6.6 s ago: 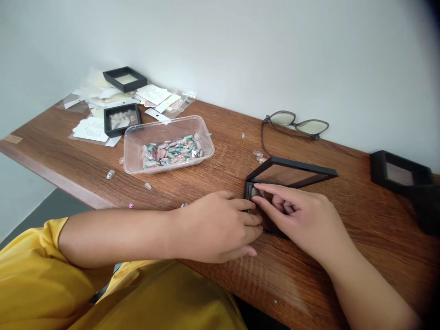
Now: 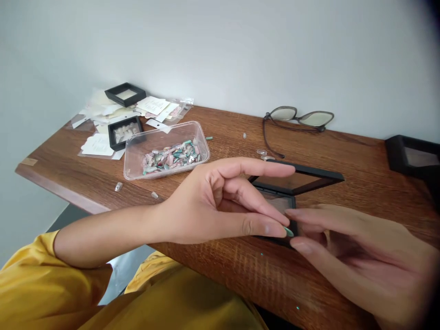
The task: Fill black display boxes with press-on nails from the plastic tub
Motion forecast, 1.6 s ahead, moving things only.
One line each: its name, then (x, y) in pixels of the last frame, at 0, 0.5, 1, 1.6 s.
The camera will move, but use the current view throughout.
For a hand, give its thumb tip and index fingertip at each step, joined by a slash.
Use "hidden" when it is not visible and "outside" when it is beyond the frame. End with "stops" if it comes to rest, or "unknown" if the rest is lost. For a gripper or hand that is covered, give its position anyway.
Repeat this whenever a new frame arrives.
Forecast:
shiny teal press-on nail: (289, 232) (279, 254) (281, 218) (260, 202)
left hand: (287, 251)/(299, 181) (265, 267)/(281, 192) (282, 245)/(279, 236) (260, 270)/(252, 242)

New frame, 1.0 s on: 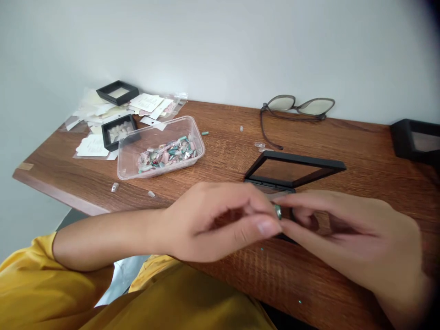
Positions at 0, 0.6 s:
shiny teal press-on nail: (278, 212) (258, 196)
left hand: (278, 239)/(276, 231) (259, 265)/(251, 237)
right hand: (273, 216)/(267, 203) (255, 203)/(257, 195)

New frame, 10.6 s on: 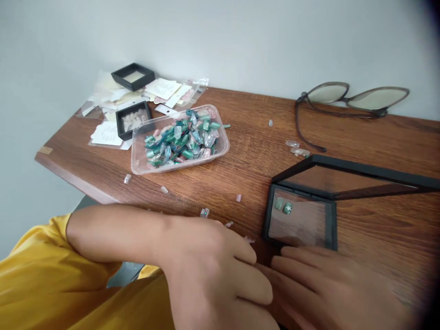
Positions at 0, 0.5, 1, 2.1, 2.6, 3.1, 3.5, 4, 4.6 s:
left hand: (254, 329)/(201, 329) (275, 327)/(220, 317) (288, 291)/(268, 274) (264, 253)/(249, 249) (261, 240)/(252, 241) (272, 234)/(264, 231) (273, 245)/(267, 241) (266, 235)/(263, 234) (268, 238)/(255, 235)

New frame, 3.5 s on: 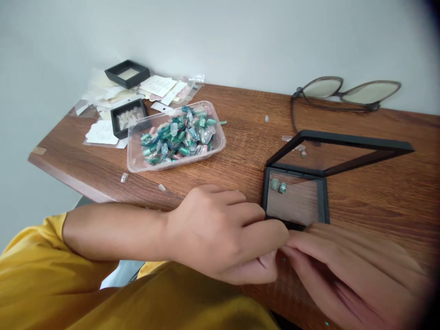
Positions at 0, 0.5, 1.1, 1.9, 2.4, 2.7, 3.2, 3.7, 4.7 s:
narrow green press-on nail: hidden hidden hidden hidden (273, 232) (284, 214) (299, 190) (288, 186) (288, 185)
left hand: (270, 237)/(264, 234) (263, 229)/(260, 228) (265, 232)/(253, 230) (271, 232)/(286, 215) (266, 228)/(265, 218) (275, 235)/(270, 227) (267, 246)/(269, 220) (275, 263)/(285, 215) (272, 263)/(290, 206)
right hand: (296, 241)/(280, 246) (281, 273)/(276, 258) (281, 240)/(272, 241) (283, 244)/(275, 235) (274, 247)/(263, 228) unknown

